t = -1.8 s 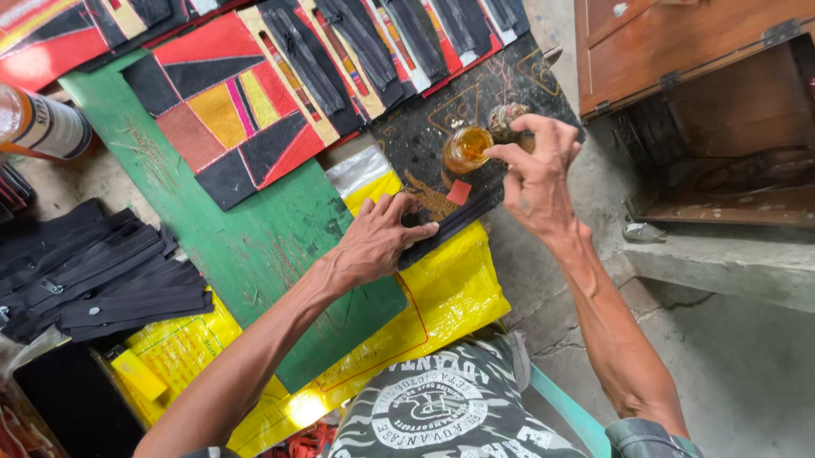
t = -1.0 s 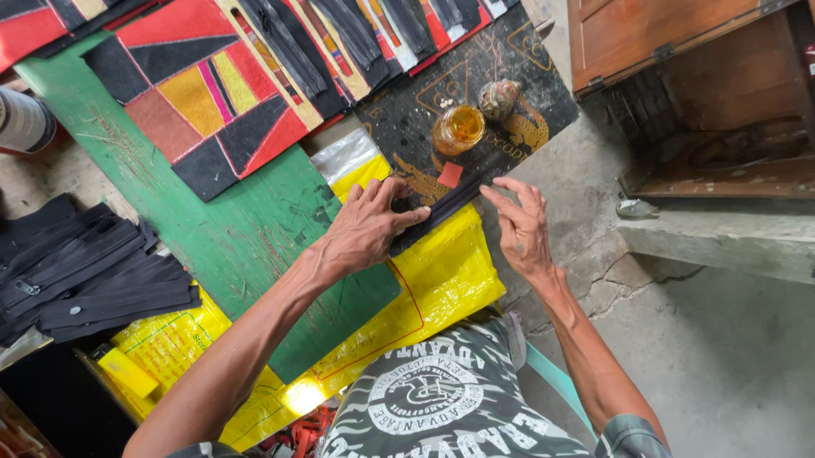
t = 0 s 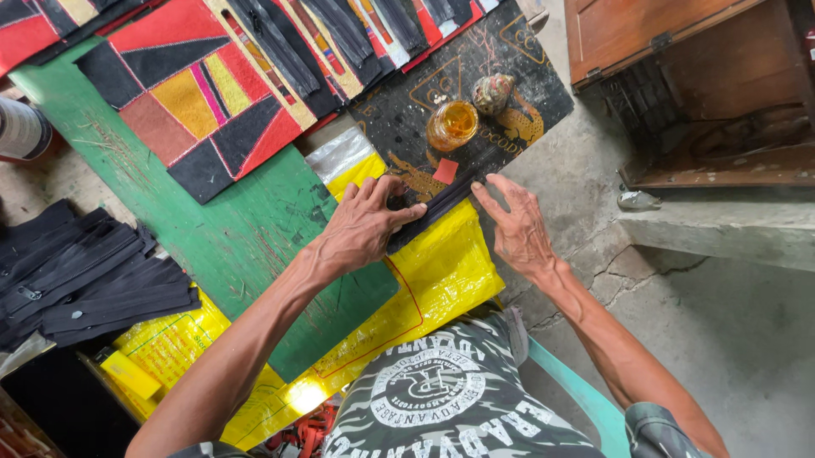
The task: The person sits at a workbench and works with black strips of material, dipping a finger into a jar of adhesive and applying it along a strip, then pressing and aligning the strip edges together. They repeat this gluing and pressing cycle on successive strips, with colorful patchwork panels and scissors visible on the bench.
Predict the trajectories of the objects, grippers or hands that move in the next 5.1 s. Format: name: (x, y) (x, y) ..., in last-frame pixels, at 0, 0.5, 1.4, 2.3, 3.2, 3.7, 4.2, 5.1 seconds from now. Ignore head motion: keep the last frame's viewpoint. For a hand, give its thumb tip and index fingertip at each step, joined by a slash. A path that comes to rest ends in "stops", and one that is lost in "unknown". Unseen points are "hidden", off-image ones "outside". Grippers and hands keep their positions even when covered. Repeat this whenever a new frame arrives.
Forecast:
black zipper strip: (437, 209) (434, 210) (425, 216) (426, 207) (421, 185) (427, 174) (430, 168) (437, 156)
left hand: (397, 230)/(424, 211) (396, 230)/(422, 213) (382, 230)/(404, 196) (405, 223)/(403, 214) (376, 176)/(374, 150) (400, 202)/(399, 172) (403, 198)/(402, 172) (390, 194)/(439, 163)
right hand: (504, 223)/(476, 187) (506, 222)/(486, 193) (445, 224)/(431, 192) (442, 204)/(428, 166) (443, 167)/(478, 113) (457, 162)/(496, 112) (460, 157)/(498, 107) (477, 135)/(514, 83)

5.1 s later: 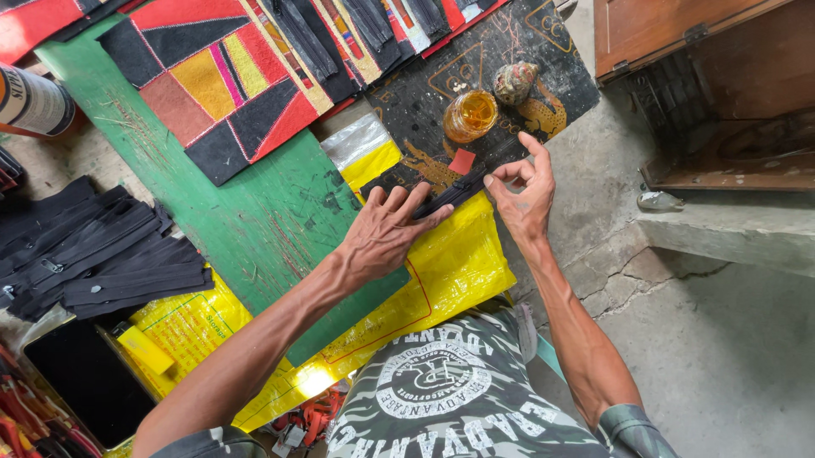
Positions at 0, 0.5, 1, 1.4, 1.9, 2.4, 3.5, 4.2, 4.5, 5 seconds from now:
black zipper strip: (450, 198) (444, 186) (434, 180) (433, 179) (434, 177) (438, 176) (442, 170) (442, 170) (440, 167) (433, 174)
left hand: (406, 234)/(452, 208) (394, 230)/(441, 197) (382, 224)/(431, 192) (380, 223)/(432, 190) (381, 221)/(433, 188) (385, 221)/(438, 187) (392, 214)/(440, 181) (392, 210)/(443, 181) (387, 207)/(443, 168) (402, 208)/(424, 139)
right hand: (487, 177)/(522, 129) (483, 164)/(519, 112) (468, 157)/(527, 115) (478, 151)/(549, 116) (527, 143)/(574, 111) (466, 122)/(471, 93) (501, 132)/(486, 84) (502, 190)/(496, 161) (496, 186)/(491, 155) (480, 199)/(474, 165)

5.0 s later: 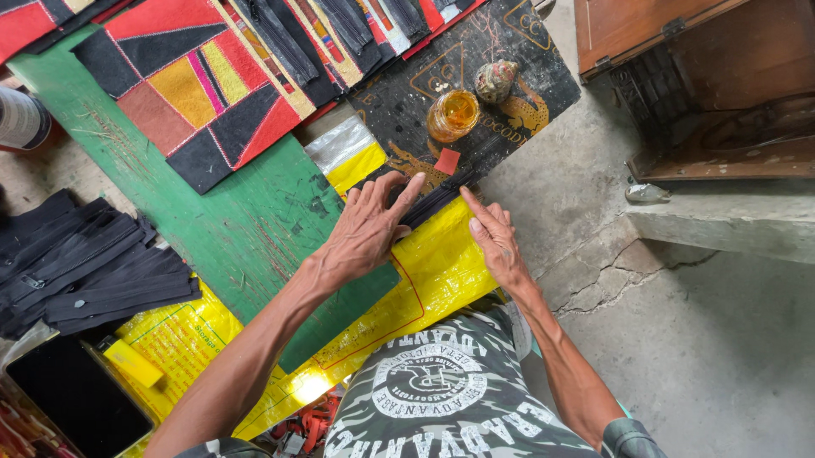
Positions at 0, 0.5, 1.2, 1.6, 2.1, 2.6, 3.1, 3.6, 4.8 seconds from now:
left hand: (405, 234)/(422, 178) (386, 209)/(389, 164) (380, 209)/(377, 169) (392, 224)/(388, 172) (393, 232)/(392, 170) (392, 232)/(390, 172) (390, 231)/(391, 171) (394, 229)/(396, 170) (400, 234)/(402, 178)
right hand: (471, 222)/(465, 191) (451, 247)/(439, 217) (448, 249)/(433, 223) (435, 262)/(416, 237) (429, 274)/(403, 245) (428, 275)/(396, 246) (436, 272)/(405, 242) (505, 145)/(481, 135) (512, 212)/(489, 194)

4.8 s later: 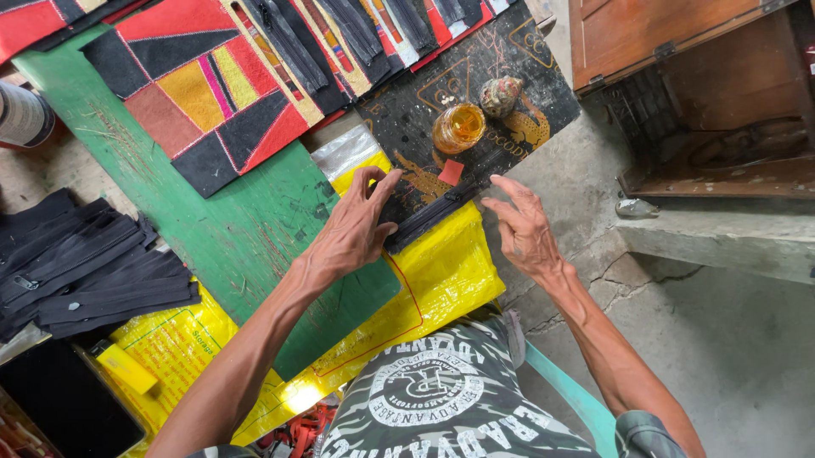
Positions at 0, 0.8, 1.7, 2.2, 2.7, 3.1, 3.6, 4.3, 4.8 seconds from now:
black zipper strip: (430, 216) (431, 216) (431, 215) (430, 217) (431, 219) (429, 217) (464, 195) outside outside
left hand: (391, 230)/(397, 172) (391, 230)/(398, 172) (390, 231)/(398, 173) (391, 230)/(397, 170) (396, 231)/(402, 171) (397, 226)/(402, 170) (422, 224)/(409, 174) (331, 200)/(297, 169) (343, 200)/(314, 167)
right hand: (507, 216)/(485, 195) (510, 229)/(475, 201) (510, 221)/(481, 188) (547, 215)/(538, 192) (459, 202)/(465, 153) (463, 194)/(456, 158) (496, 175)/(548, 139) outside outside

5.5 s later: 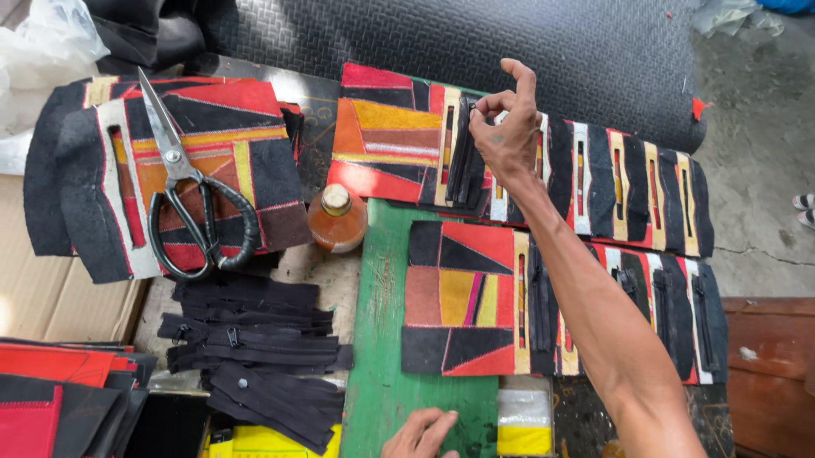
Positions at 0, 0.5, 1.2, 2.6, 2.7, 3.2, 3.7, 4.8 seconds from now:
black zipper strip: hidden hidden hidden (407, 427) outside outside outside outside
left hand: (455, 445)/(453, 411) (448, 428)/(461, 410) (426, 427)/(444, 420) (403, 423)/(417, 409) outside outside outside outside
right hand: (466, 93)/(501, 30) (454, 96)/(476, 35) (505, 156)/(505, 115) outside/(542, 457) outside/(559, 457) outside outside outside

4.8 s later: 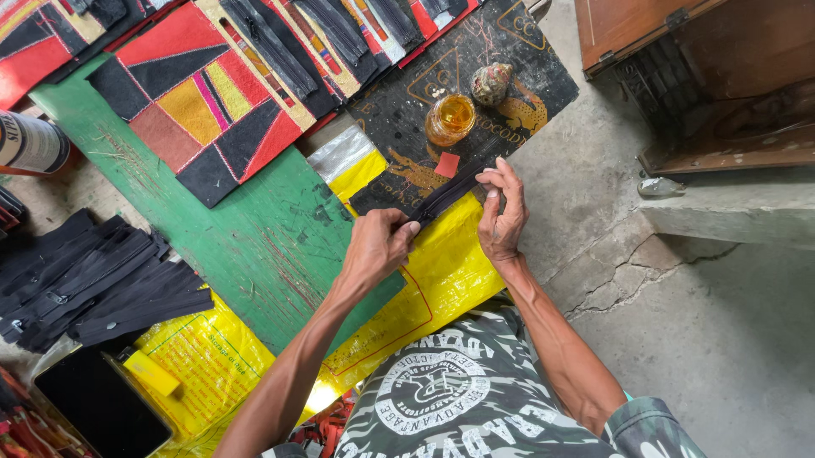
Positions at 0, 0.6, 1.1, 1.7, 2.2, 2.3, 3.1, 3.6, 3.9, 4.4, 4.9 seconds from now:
left hand: (414, 223)/(410, 235) (410, 224)/(400, 236) (412, 228)/(400, 239) (413, 229)/(400, 238) (414, 230)/(400, 237) (414, 229)/(400, 236) (406, 202)/(389, 204) (409, 202)/(408, 179) (407, 228)/(421, 206) (402, 233)/(419, 207) (395, 247)/(424, 207)
right hand: (491, 176)/(496, 140) (480, 174)/(497, 144) (454, 185)/(491, 146) (446, 199)/(486, 156) (431, 213)/(482, 159) (429, 215)/(480, 159) (416, 235)/(464, 161) stops

